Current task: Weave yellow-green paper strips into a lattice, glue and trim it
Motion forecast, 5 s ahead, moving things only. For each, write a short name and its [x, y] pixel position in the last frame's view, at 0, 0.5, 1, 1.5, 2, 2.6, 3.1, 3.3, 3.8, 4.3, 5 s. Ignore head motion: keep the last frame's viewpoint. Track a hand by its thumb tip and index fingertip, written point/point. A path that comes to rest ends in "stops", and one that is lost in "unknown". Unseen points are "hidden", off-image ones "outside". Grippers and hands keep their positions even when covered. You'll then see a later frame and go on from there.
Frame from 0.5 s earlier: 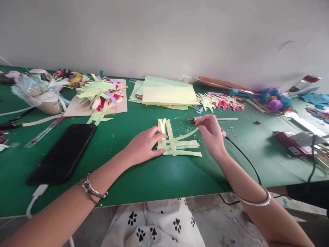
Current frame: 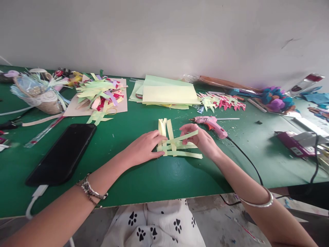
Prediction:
yellow-green paper strip lattice: [172, 143] [172, 144] [171, 143] [168, 143] [166, 142] [164, 143] [162, 143] [163, 142] [163, 142] [163, 141] [164, 143]
left hand: [166, 152]/[167, 142] [163, 155]/[163, 141] [161, 155]/[162, 144] [161, 154]/[161, 148] [157, 154]/[156, 152] [158, 158]/[158, 150] [157, 159]/[155, 151] [159, 159]/[159, 148] [156, 157]/[154, 150] [156, 153]/[154, 150] [156, 170]/[161, 156]
right hand: [194, 123]/[182, 131] [187, 139]/[183, 139] [179, 144]/[175, 137] [177, 154]/[172, 149] [176, 152]/[172, 151] [171, 153]/[168, 150] [168, 154]/[166, 151] [168, 154]/[165, 150] [169, 154]/[167, 150] [169, 153]/[166, 149] [159, 137]/[153, 133]

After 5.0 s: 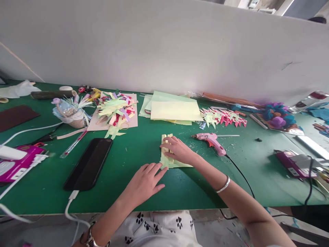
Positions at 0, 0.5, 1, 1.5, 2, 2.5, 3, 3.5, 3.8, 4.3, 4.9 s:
left hand: [163, 183]/[167, 170] [163, 185]/[165, 169] [161, 189]/[163, 170] [162, 188]/[164, 171] [166, 189]/[166, 167] [171, 191]/[168, 168] [170, 190]/[168, 169] [169, 191]/[168, 170] [170, 190]/[168, 170] [169, 188]/[167, 169] [168, 183]/[168, 167]
right hand: [166, 152]/[161, 148] [166, 152]/[163, 151] [163, 148]/[167, 149] [162, 148]/[165, 148] [162, 148]/[163, 147] [184, 150]/[180, 148] [176, 167]/[174, 163] [176, 166]/[174, 166] [175, 168]/[174, 166] [175, 164]/[175, 166] [175, 163]/[174, 166]

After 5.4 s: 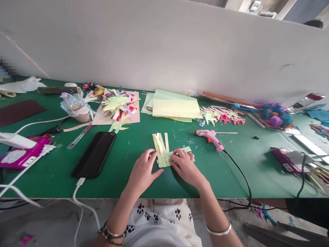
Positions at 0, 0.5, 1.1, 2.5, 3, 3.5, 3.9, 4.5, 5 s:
left hand: [161, 166]/[160, 152] [161, 165]/[161, 156] [160, 165]/[160, 156] [170, 190]/[171, 169] [166, 181]/[168, 163] [166, 166]/[165, 162] [165, 166]/[165, 162] stops
right hand: [173, 160]/[171, 164] [175, 159]/[173, 157] [176, 156]/[178, 162] [185, 163]/[180, 162] [175, 163]/[177, 168] [173, 160]/[177, 165] [174, 161]/[179, 166] [180, 159]/[181, 161] [172, 166]/[167, 153]

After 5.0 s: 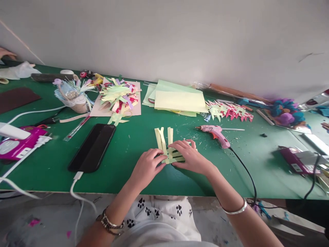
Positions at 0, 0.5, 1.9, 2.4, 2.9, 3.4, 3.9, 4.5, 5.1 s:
right hand: [174, 162]/[169, 149] [173, 148]/[170, 137] [170, 135]/[168, 128] [167, 133]/[164, 127] [167, 134]/[164, 130] [167, 133]/[165, 130] [167, 134]/[166, 126] [175, 149]/[172, 147] [178, 161]/[175, 156]

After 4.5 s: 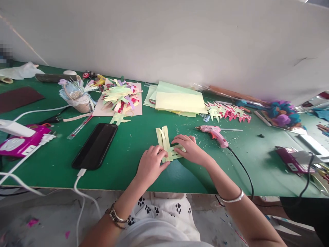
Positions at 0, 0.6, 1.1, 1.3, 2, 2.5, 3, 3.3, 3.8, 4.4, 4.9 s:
right hand: [175, 148]/[172, 145] [178, 159]/[175, 155] [175, 159]/[175, 160] [175, 158]/[177, 161] [176, 156]/[177, 160] [179, 158]/[177, 159] [177, 159]/[176, 159] [181, 157]/[177, 160] [179, 158]/[176, 160] [178, 156]/[174, 155] [176, 154]/[177, 155]

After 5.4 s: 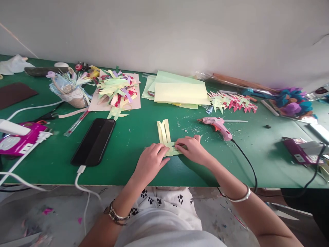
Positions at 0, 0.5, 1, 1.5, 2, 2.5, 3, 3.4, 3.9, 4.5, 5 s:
left hand: [169, 157]/[169, 152] [166, 157]/[168, 155] [164, 156]/[166, 157] [161, 154]/[162, 155] [164, 154]/[160, 149] [163, 143]/[162, 153] [159, 153]/[156, 144] [156, 158]/[158, 142] [158, 156]/[158, 146] [160, 158]/[159, 151] [161, 158]/[158, 151]
right hand: [177, 145]/[178, 151] [177, 147]/[178, 150] [171, 158]/[170, 152] [174, 152]/[173, 154] [177, 151]/[175, 157] [168, 149]/[168, 152] [169, 147]/[167, 141] [173, 146]/[166, 141] [172, 150]/[166, 148] [175, 146]/[176, 150] [182, 147]/[184, 153]

